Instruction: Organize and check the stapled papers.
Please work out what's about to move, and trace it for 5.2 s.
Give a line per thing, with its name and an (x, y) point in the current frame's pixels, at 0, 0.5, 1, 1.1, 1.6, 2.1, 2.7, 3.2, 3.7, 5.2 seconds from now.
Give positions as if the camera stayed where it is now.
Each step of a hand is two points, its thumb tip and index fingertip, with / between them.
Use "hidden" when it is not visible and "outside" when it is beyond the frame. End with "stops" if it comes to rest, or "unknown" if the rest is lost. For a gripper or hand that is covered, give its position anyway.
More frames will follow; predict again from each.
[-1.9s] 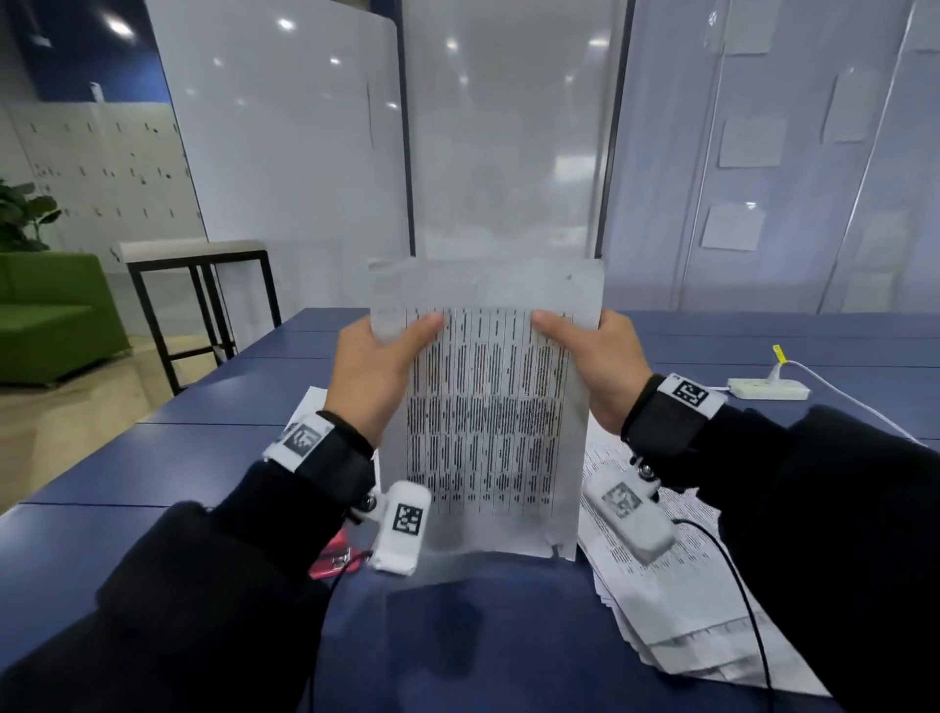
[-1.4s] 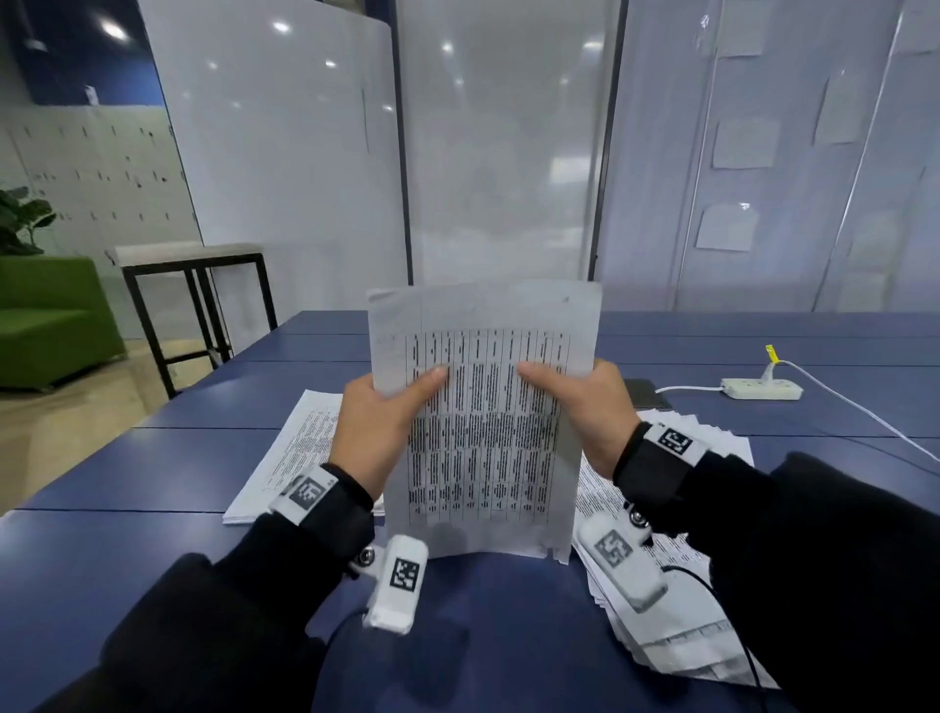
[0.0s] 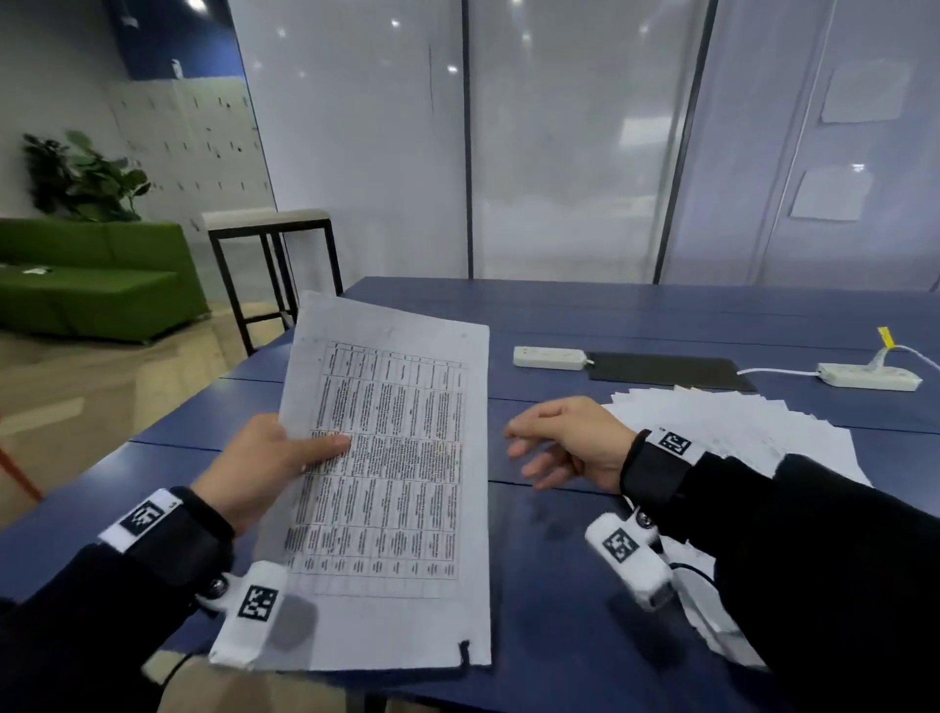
printed paper set with torn corner: (385, 468) (213, 497) (369, 508) (426, 511) (528, 526) (537, 514) (542, 523) (516, 524) (438, 484) (396, 369)
red stapler: hidden (344, 518) (600, 423) (632, 399) (703, 394) (682, 401) (683, 393) (669, 414) (588, 501) (588, 508)
left hand: (345, 443)/(350, 427) (175, 463)/(182, 449) (353, 489)/(357, 458) (404, 477)/(404, 461) (511, 474)/(502, 479) (520, 473)/(511, 472) (518, 480)/(517, 478) (493, 484)/(494, 481) (404, 464)/(411, 448) (325, 420)/(332, 407)
right hand: (512, 427)/(510, 438) (335, 541)/(370, 513) (581, 391)/(575, 412) (630, 371)/(616, 382) (694, 357)/(689, 376) (686, 361)/(671, 390) (677, 349)/(673, 390) (657, 374)/(650, 396) (570, 502)/(584, 510) (583, 439)/(582, 433)

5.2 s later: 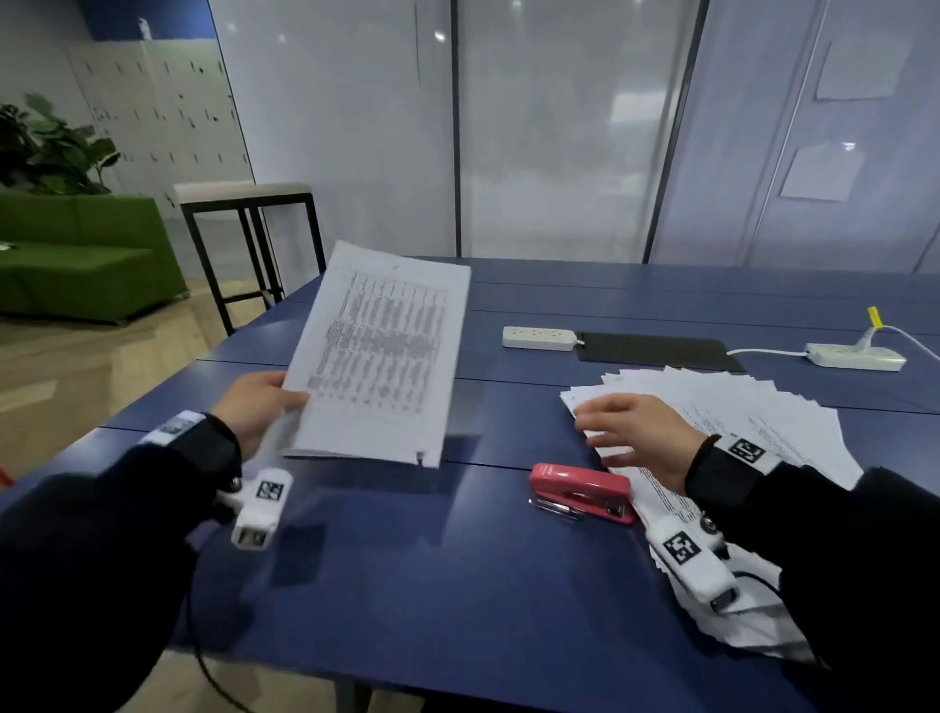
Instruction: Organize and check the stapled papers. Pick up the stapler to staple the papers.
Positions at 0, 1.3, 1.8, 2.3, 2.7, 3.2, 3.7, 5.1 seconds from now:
printed paper set with torn corner: (382, 350) (384, 388) stops
red stapler: (580, 491) (579, 490) (579, 491) (578, 492) (572, 497) (505, 499) (484, 485) (544, 490)
printed paper set: (698, 441) (698, 441) (698, 441) (698, 441) (698, 441) (720, 496) (690, 515) (620, 563)
left hand: (307, 403)/(316, 390) (316, 410)/(324, 402) (313, 412)/(309, 408) (344, 427)/(327, 427) (509, 486)/(514, 447) (475, 504)/(488, 485) (460, 499)/(465, 477) (530, 504)/(519, 488)
right hand: (577, 422)/(575, 415) (601, 489)/(592, 479) (600, 489)/(593, 479) (612, 520)/(602, 490) (607, 509)/(594, 488) (692, 550)/(689, 459) (684, 613)/(641, 514) (572, 595)/(570, 454)

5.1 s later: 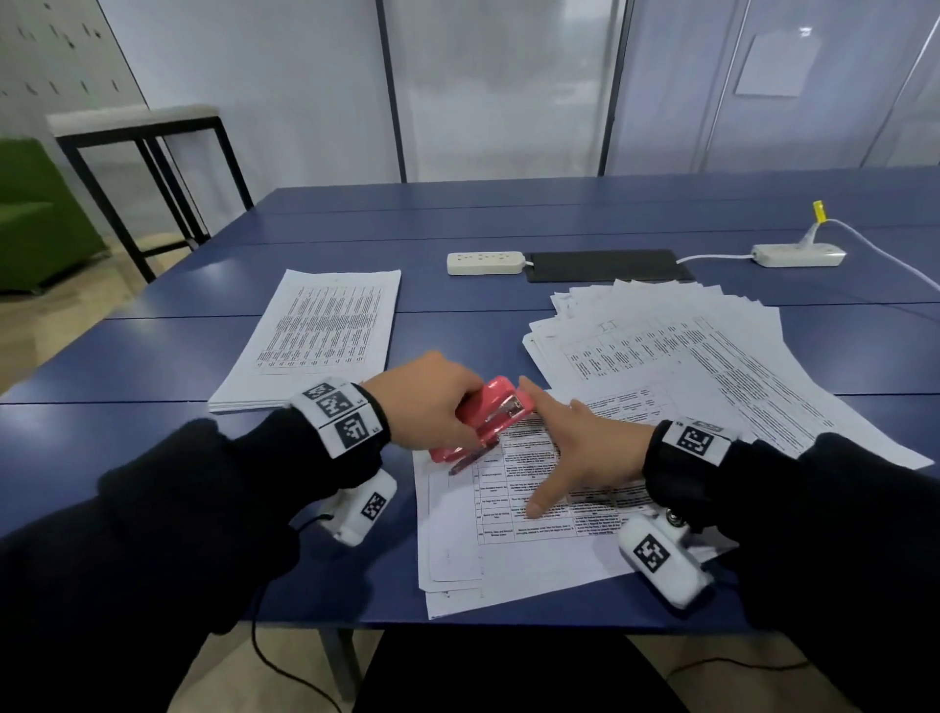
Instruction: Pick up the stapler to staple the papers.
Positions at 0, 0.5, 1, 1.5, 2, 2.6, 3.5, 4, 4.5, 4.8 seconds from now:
red stapler: (488, 416) (480, 432) (473, 445) (452, 446) (496, 385) (503, 379) (499, 380) (496, 391) stops
left hand: (473, 432)/(460, 417) (469, 442)/(449, 431) (453, 452)/(448, 437) (435, 455)/(425, 439) (495, 408)/(492, 374) (486, 408)/(491, 399) (464, 391)/(464, 395) (228, 573)/(231, 557) unknown
right hand: (518, 514)/(514, 377) (524, 512)/(525, 383) (523, 508)/(520, 384) (520, 506)/(510, 392) (510, 372)/(489, 394) (515, 371)/(496, 377) (512, 374)/(495, 379) (515, 375)/(501, 384) unknown

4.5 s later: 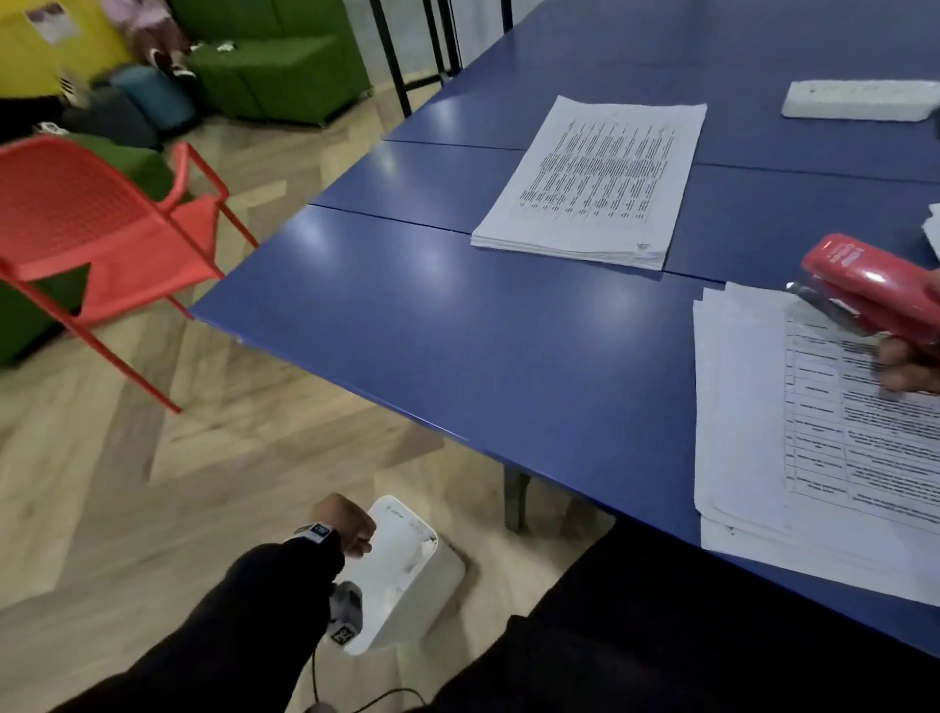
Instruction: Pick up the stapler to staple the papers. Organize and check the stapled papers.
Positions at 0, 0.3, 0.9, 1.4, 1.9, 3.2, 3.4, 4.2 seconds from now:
red stapler: outside outside outside (879, 260) (622, 303) (868, 307) stops
printed paper set: (859, 434) (859, 434) (859, 434) (859, 434) outside outside outside outside

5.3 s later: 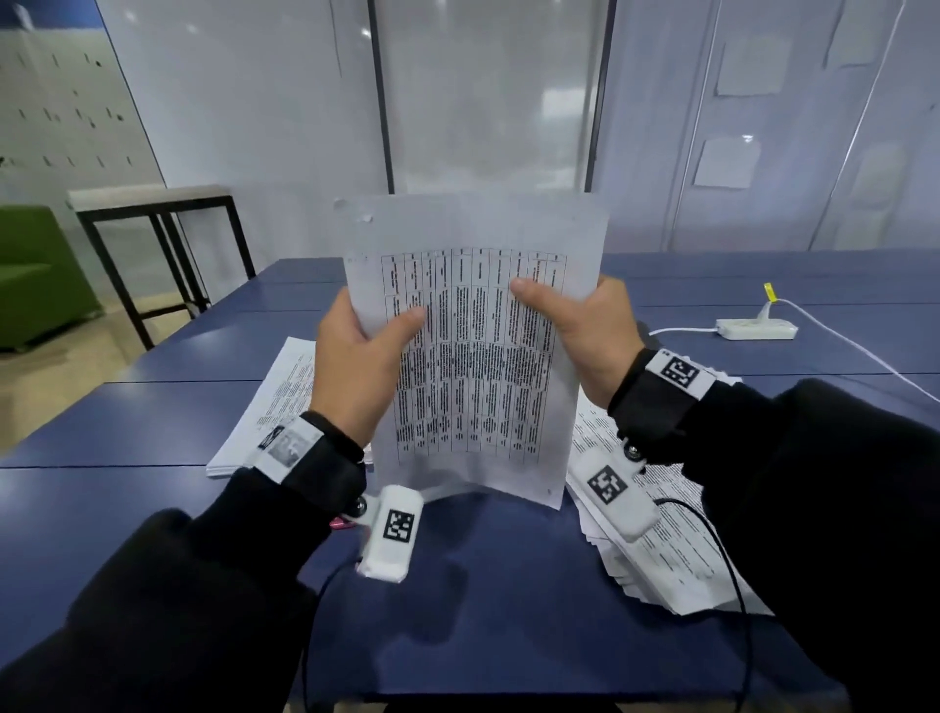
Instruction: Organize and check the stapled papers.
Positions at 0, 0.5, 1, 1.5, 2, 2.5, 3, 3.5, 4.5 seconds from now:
red stapler: (339, 522) (339, 522) (339, 522) (339, 522) (339, 522) (339, 522) (339, 522) (326, 486) (360, 490)
printed paper set: (473, 353) (468, 355) (469, 365) (469, 374) (475, 366) (485, 476) (487, 487) (488, 486) (473, 366)
left hand: (418, 311)/(401, 283) (413, 332)/(401, 305) (418, 366)/(412, 343) (413, 375)/(413, 353) (416, 393)/(420, 373) (430, 487)/(437, 471) (343, 461)/(336, 440) (296, 508)/(292, 488) (405, 339)/(398, 313)
right hand: (504, 283)/(521, 294) (510, 313)/(516, 312) (505, 343)/(527, 355) (510, 352)/(513, 353) (521, 353)/(520, 338) (538, 422)/(528, 413) (533, 433)/(523, 436) (540, 437)/(525, 438) (541, 331)/(531, 320)

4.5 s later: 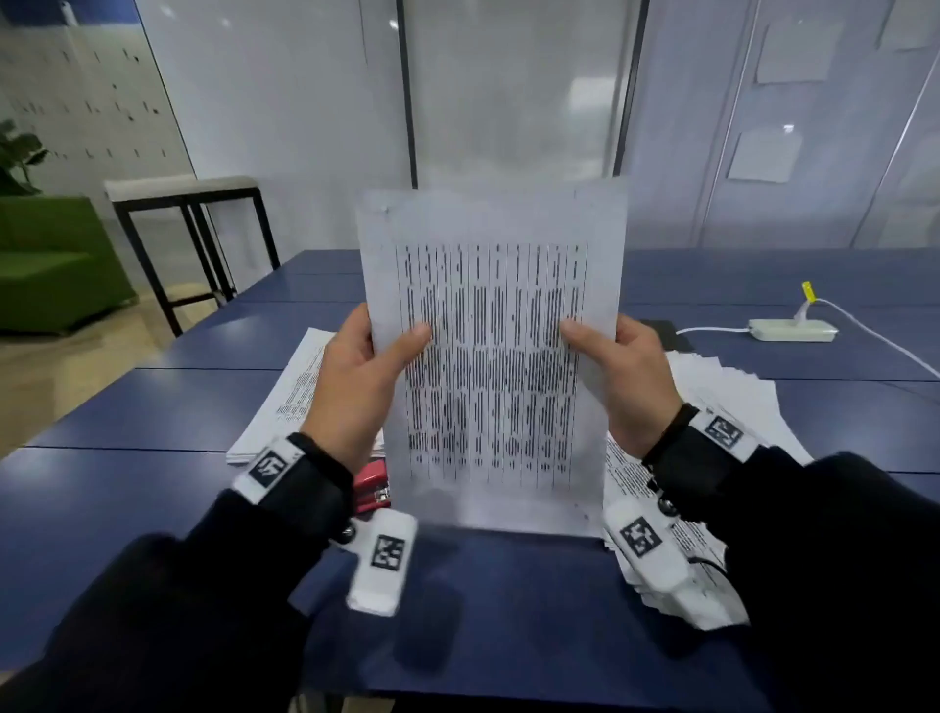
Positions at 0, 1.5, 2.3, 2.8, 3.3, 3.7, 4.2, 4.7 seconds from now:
red stapler: (369, 485) (369, 485) (369, 485) (354, 424) (470, 353) (553, 330) (571, 348) (584, 346)
printed paper set: (492, 362) (493, 369) (498, 521) (501, 528) (501, 531) (508, 550) (513, 559) (516, 562)
left hand: (423, 332)/(416, 306) (416, 324)/(413, 300) (380, 456)/(371, 428) (327, 452)/(326, 417) (429, 286)/(429, 308) (539, 278)/(532, 290) (554, 295)/(546, 320) (576, 298)/(554, 325)
right hand: (564, 327)/(553, 315) (548, 311)/(542, 302) (538, 442)/(534, 442) (540, 446)/(532, 439) (533, 451)/(532, 460) (531, 447)/(531, 461) (533, 447)/(531, 465) (541, 456)/(536, 474)

